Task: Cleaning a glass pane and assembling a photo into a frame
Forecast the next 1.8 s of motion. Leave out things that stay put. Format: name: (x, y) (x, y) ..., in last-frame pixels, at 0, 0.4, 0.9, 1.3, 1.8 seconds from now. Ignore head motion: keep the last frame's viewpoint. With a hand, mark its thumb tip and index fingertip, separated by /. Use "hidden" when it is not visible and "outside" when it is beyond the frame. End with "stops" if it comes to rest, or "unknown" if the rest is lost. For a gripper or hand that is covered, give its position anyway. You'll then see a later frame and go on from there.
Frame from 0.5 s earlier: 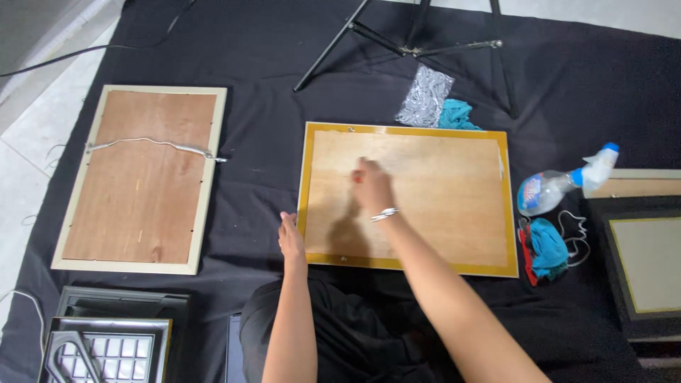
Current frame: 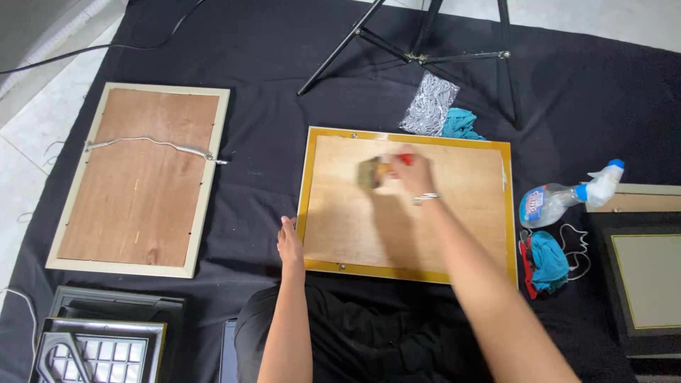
red-handled paintbrush: (384, 169) (525, 166) (367, 141) (348, 133) (524, 154)
right hand: (389, 160)/(391, 155) (527, 153)/(534, 155) (366, 143)/(367, 134) (349, 122)/(354, 120) (525, 138)/(534, 139)

